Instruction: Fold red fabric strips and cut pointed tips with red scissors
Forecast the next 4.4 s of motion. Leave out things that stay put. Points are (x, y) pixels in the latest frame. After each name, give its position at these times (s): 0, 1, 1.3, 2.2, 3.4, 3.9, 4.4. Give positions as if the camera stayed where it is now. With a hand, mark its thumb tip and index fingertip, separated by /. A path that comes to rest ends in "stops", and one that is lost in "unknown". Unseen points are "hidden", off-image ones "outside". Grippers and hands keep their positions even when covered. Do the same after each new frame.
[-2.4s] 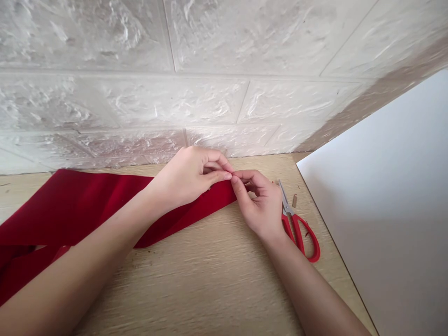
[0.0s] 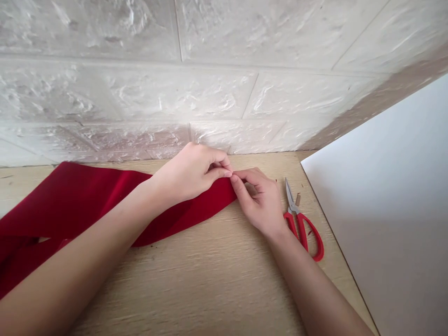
red fabric strip: (165, 222) (170, 218) (171, 213) (197, 224) (169, 182) (178, 174) (189, 186)
left hand: (225, 169)/(228, 177) (236, 170)/(231, 176) (242, 191)/(228, 187) (254, 215)/(242, 210) unknown
right hand: (232, 176)/(226, 180) (239, 173)/(233, 178) (262, 160)/(257, 169) (299, 164)/(283, 177) (281, 164)/(276, 171) (288, 160)/(283, 168) (292, 166)/(283, 174)

